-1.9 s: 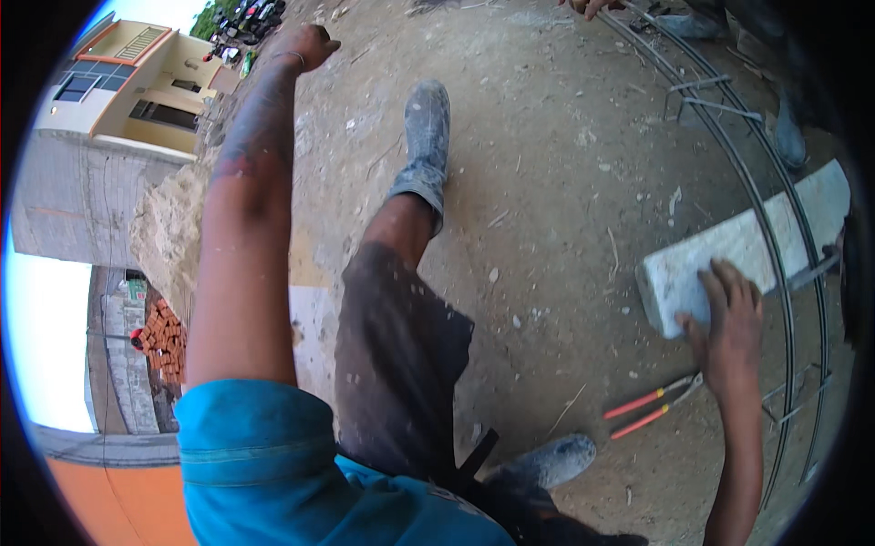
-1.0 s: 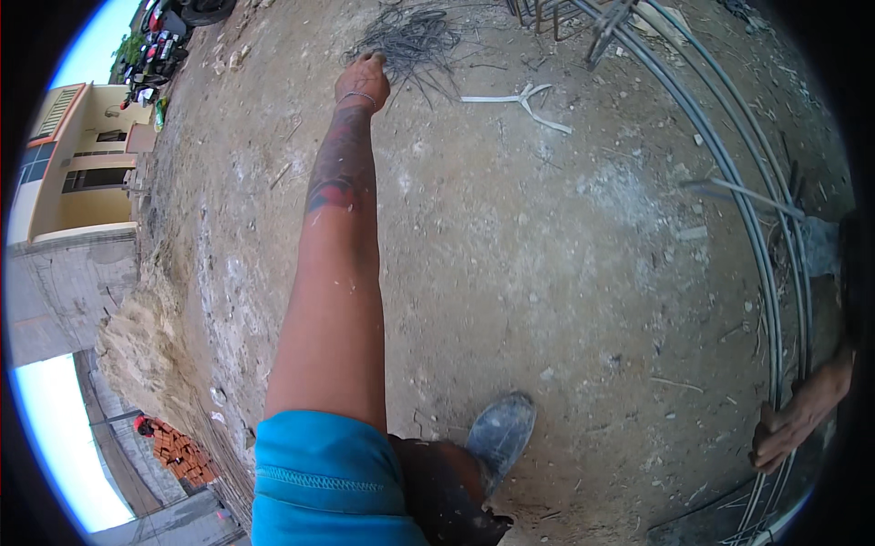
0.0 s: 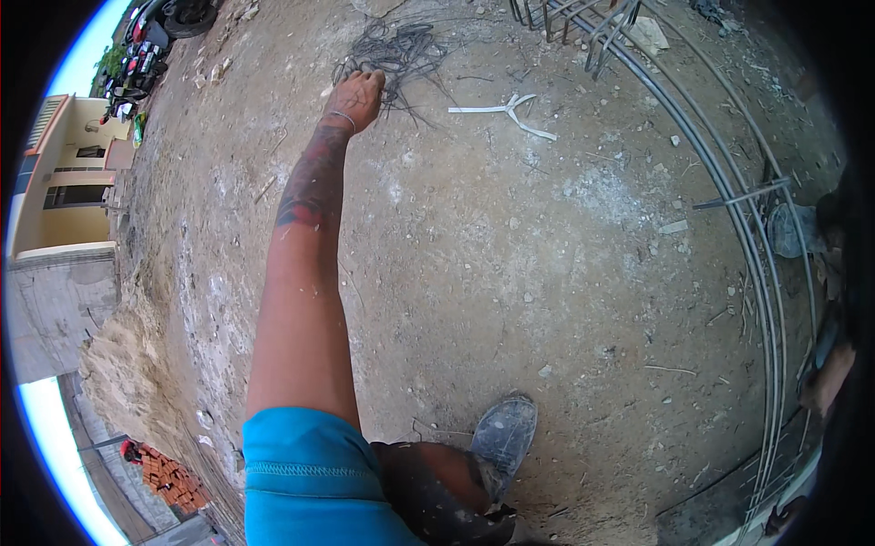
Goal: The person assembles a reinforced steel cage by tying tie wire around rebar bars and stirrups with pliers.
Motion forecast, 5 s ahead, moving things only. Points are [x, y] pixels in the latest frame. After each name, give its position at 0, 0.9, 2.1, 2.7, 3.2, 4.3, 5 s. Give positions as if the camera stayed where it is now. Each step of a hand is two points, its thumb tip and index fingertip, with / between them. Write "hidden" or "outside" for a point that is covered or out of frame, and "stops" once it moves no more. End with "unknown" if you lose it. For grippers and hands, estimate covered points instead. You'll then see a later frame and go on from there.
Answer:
long looped tie wire: [376, 82] [399, 110] outside outside outside outside outside
left hand: [376, 87]/[375, 85] [402, 73]/[415, 94] outside outside outside outside/[698, 536] outside

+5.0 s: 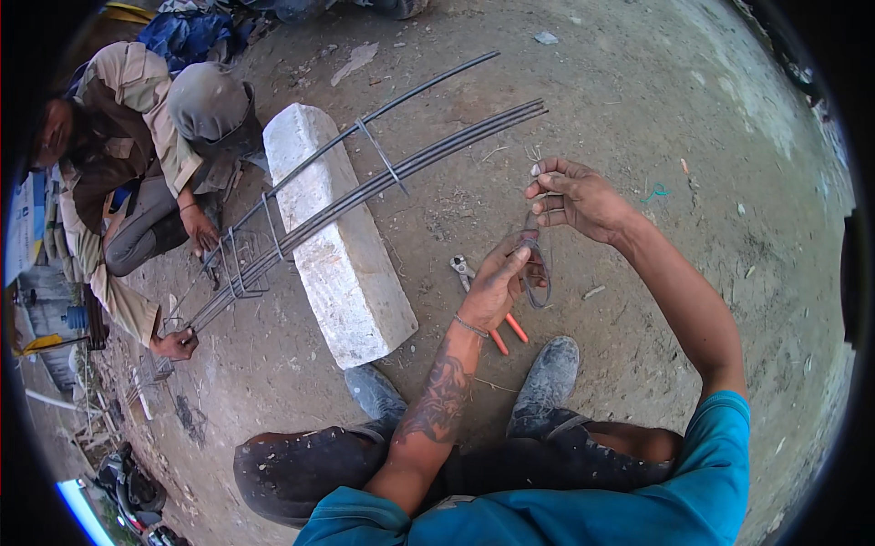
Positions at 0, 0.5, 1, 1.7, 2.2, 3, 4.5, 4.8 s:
long looped tie wire: [535, 262] [564, 263] [564, 219] [498, 196] [524, 212] [462, 193] [466, 177] [516, 297]
left hand: [523, 245]/[535, 240] [556, 281]/[538, 234] [547, 261]/[552, 290] [471, 240]/[509, 254] [503, 250]/[522, 260] [377, 177]/[370, 169] [386, 188]/[378, 164] [394, 197]/[383, 162]
right hand: [543, 175]/[535, 175] [571, 142]/[564, 141] [591, 114]/[589, 109] [586, 145]/[592, 178] [537, 136]/[518, 142] [431, 169]/[442, 179] [439, 186]/[449, 196] [454, 252]/[479, 260]

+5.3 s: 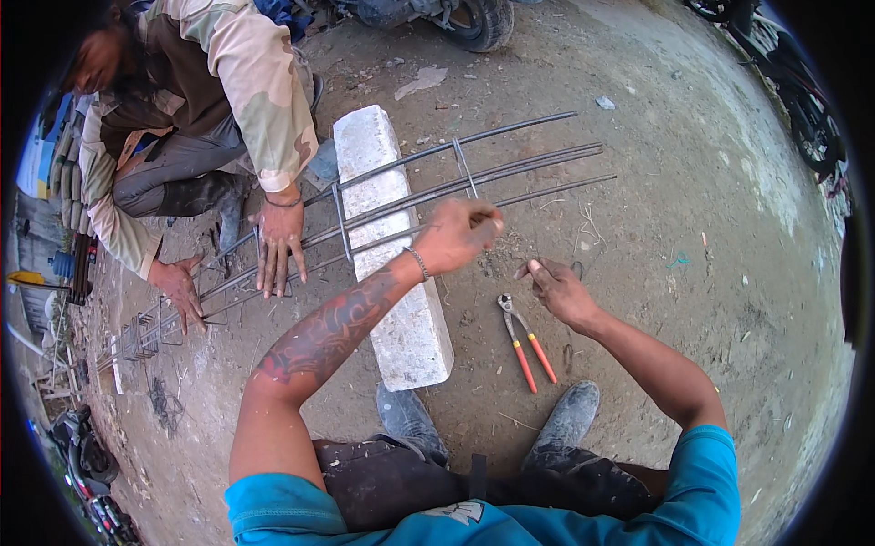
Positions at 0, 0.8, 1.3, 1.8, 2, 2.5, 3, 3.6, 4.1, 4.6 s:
long looped tie wire: [536, 273] [532, 268] [499, 222] [492, 222] [491, 222] [484, 216] [486, 222] [484, 220] [493, 219] [503, 231]
left hand: [499, 226]/[494, 226] [468, 217]/[466, 215] [483, 210]/[477, 193] [480, 195]/[473, 191] [478, 195]/[473, 194] [472, 203]/[472, 201] [479, 226]/[470, 221] [486, 223]/[470, 212] [483, 198]/[469, 216] [485, 196]/[477, 191]
right hand: [533, 262]/[525, 279] [538, 280]/[536, 277] [502, 222]/[498, 221] [494, 222]/[492, 220] [495, 223]/[502, 217] [487, 225]/[489, 204] [492, 229]/[490, 205] [489, 226]/[489, 206] [499, 222]/[511, 213] [505, 241]/[521, 242]

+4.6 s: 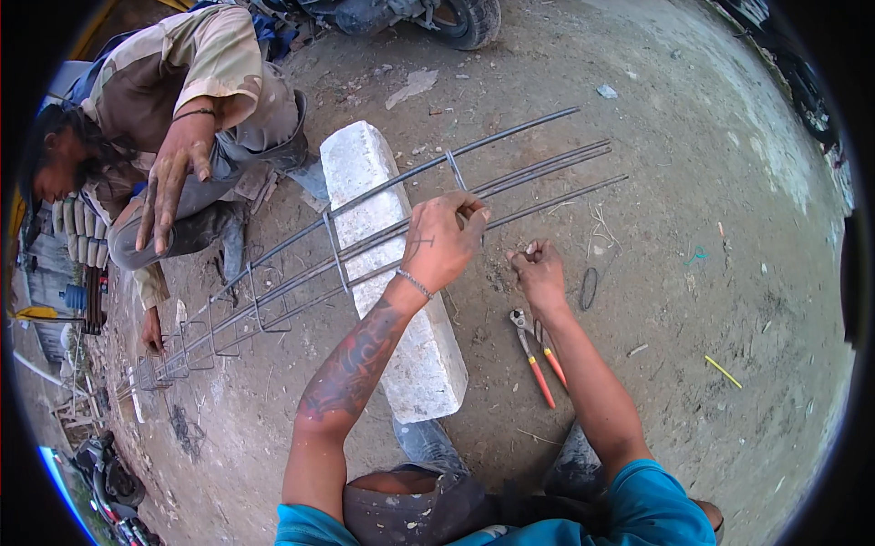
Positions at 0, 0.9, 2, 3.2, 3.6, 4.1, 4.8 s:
long looped tie wire: [506, 246] [504, 289] [504, 240] [487, 228] [483, 233] [481, 240] [477, 237]
left hand: [482, 213]/[473, 207] [499, 262]/[487, 272] [482, 227]/[471, 212] [482, 202]/[475, 201] [473, 221]/[472, 213] [477, 253]/[473, 235] [470, 234]/[465, 241]
right hand: [510, 254]/[528, 253] [513, 298]/[520, 292] [520, 259]/[522, 250] [495, 236]/[504, 221] [486, 238]/[488, 218] [488, 237]/[487, 220] [482, 235]/[486, 225]

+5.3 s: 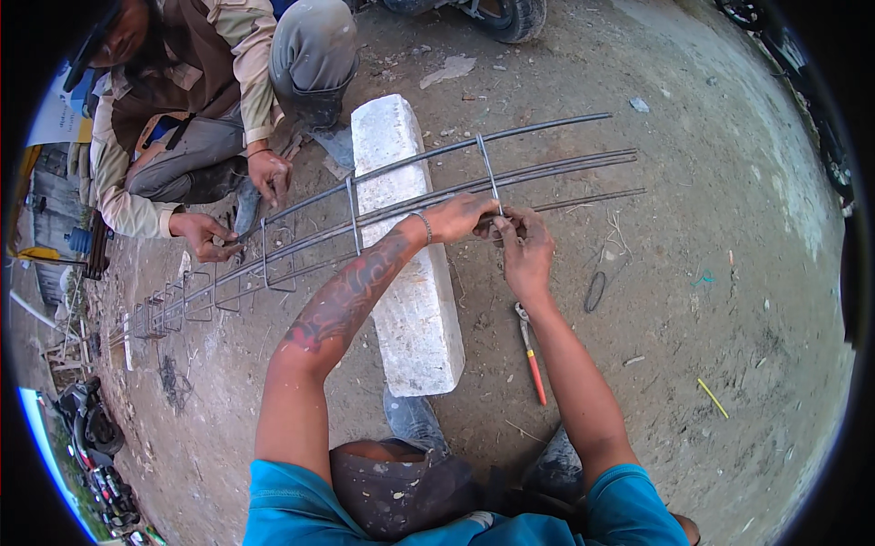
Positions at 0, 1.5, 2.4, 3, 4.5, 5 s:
left hand: [499, 206]/[487, 224] [486, 200]/[482, 199] [484, 203]/[481, 204] [487, 237]/[499, 220] [474, 234]/[496, 213] [475, 243]/[492, 213]
right hand: [501, 218]/[504, 211] [493, 226]/[502, 207] [496, 224]/[502, 208] [520, 243]/[529, 211] [509, 220]/[511, 236] [519, 230]/[526, 232]

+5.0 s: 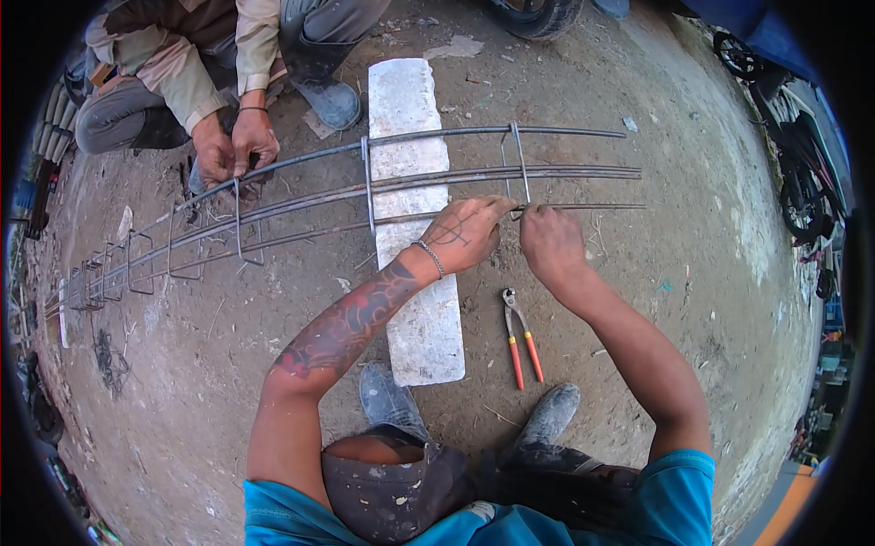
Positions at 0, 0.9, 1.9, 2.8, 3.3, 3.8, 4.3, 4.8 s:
orange-handled pliers: [520, 336] [516, 354] [512, 285] [531, 290] [535, 290] [550, 274] [570, 266] [575, 269]
long looped tie wire: [520, 213] [541, 260] [541, 260] [541, 260] [561, 245] [502, 231] [517, 276] [529, 281]
left hand: [489, 230]/[509, 203] [515, 288]/[497, 273] [504, 256]/[504, 263] [545, 255]/[536, 263] [551, 233]/[552, 251] [494, 251]/[498, 240] [528, 164]/[503, 118] [575, 229]/[577, 171]
right hand: [529, 224]/[534, 226] [526, 363]/[532, 355] [531, 302]/[533, 317] [531, 310]/[518, 324] [530, 317]/[516, 323] [538, 324]/[541, 341] [585, 303]/[595, 295] [584, 304]/[597, 288]

